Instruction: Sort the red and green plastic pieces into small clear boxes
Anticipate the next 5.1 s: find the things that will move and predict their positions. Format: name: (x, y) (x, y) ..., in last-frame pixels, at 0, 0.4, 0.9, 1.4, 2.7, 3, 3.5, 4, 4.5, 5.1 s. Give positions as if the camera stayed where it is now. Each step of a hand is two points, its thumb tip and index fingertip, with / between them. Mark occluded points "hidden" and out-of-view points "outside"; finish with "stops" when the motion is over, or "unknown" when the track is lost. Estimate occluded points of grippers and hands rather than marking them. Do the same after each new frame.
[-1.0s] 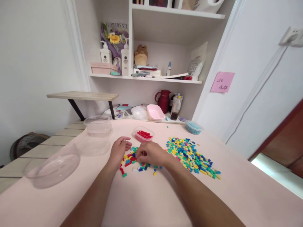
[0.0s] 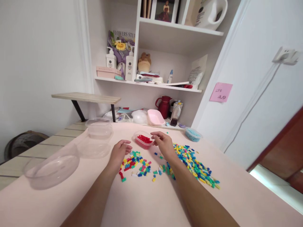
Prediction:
left hand: (127, 145)/(130, 144) (125, 144)/(127, 141) (126, 144)/(128, 142) (125, 144)/(127, 141) (120, 141)/(122, 138) stops
right hand: (153, 137)/(150, 136) (136, 160)/(130, 160) (138, 160)/(133, 161) (139, 163)/(134, 163) (136, 163)/(133, 160) stops

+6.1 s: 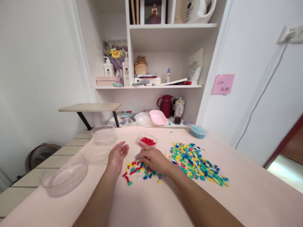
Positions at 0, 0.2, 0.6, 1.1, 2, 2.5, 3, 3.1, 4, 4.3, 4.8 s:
small pile of mixed-color plastic pieces: (140, 170) (140, 170) (140, 170) (140, 170) (140, 170) (140, 170) (140, 170) (140, 170) (140, 170) (132, 176) (133, 175)
left hand: (122, 146)/(124, 143) (123, 147)/(125, 143) (124, 147)/(126, 143) (127, 148)/(128, 145) (128, 148)/(130, 145) (127, 148)/(129, 145) (128, 147)/(130, 145) (128, 147)/(130, 145) (124, 148)/(124, 143) stops
right hand: (141, 160)/(136, 160) (140, 163)/(137, 163) (148, 163)/(147, 165) (141, 164)/(137, 164) (151, 142)/(147, 141) (144, 164)/(139, 164) (145, 165)/(140, 167) (145, 165)/(141, 167) (136, 160)/(131, 162) (129, 184)/(124, 177) (127, 188)/(124, 175)

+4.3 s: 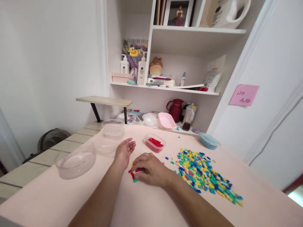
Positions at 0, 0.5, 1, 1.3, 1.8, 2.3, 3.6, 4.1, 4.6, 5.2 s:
small pile of mixed-color plastic pieces: (138, 172) (139, 171) (151, 170) (153, 169) stops
left hand: (130, 144)/(131, 140) (128, 143)/(130, 139) (134, 143)/(136, 140) (147, 145)/(149, 144) (138, 145)/(141, 144) (139, 145)/(142, 145) stops
right hand: (135, 179)/(131, 172) (132, 183)/(130, 170) (145, 162)/(141, 158) (152, 160)/(146, 156) (155, 165)/(151, 165) (153, 166)/(150, 165) (162, 141)/(160, 139) (153, 155)/(148, 156) (151, 166)/(149, 166) (153, 167)/(148, 163)

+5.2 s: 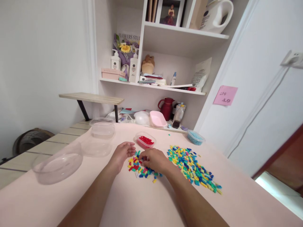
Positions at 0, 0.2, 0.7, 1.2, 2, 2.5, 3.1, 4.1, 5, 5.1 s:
red plastic piece: hidden hidden hidden hidden hidden hidden hidden (146, 158) (151, 139) (152, 136)
right hand: (143, 165)/(139, 161) (144, 163)/(140, 163) (152, 139)/(149, 135) (142, 152)/(137, 152) (144, 157)/(139, 156) (142, 163)/(139, 161) (152, 139)/(149, 138) (148, 160)/(145, 160) (151, 141)/(151, 143) (154, 139)/(153, 141)

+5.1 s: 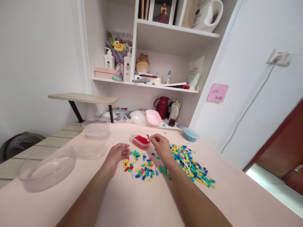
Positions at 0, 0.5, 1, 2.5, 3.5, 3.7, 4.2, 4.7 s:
right hand: (149, 139)/(149, 141) (141, 147)/(138, 148) (135, 164)/(129, 163) (138, 165)/(136, 162) (151, 139)/(148, 139) (143, 156)/(140, 156) (143, 164)/(138, 163) (141, 161)/(137, 161)

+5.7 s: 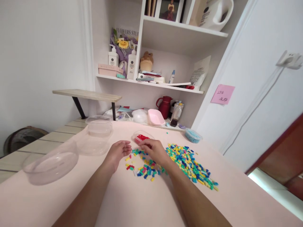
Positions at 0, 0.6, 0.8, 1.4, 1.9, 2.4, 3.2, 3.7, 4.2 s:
red plastic piece: (128, 167) (128, 167) (128, 167) (128, 167) (128, 167) (128, 167) (134, 164) (138, 162) (150, 138)
red plastic piece: (132, 166) (132, 166) (133, 165) (135, 161) (145, 137) hidden hidden hidden hidden
right hand: (143, 147)/(138, 147) (135, 166)/(129, 164) (136, 161)/(131, 162) (140, 163)/(134, 163) (145, 142)/(144, 139) (142, 147)/(139, 148) (131, 169)/(128, 169) (136, 159)/(132, 160) (150, 134)/(148, 134)

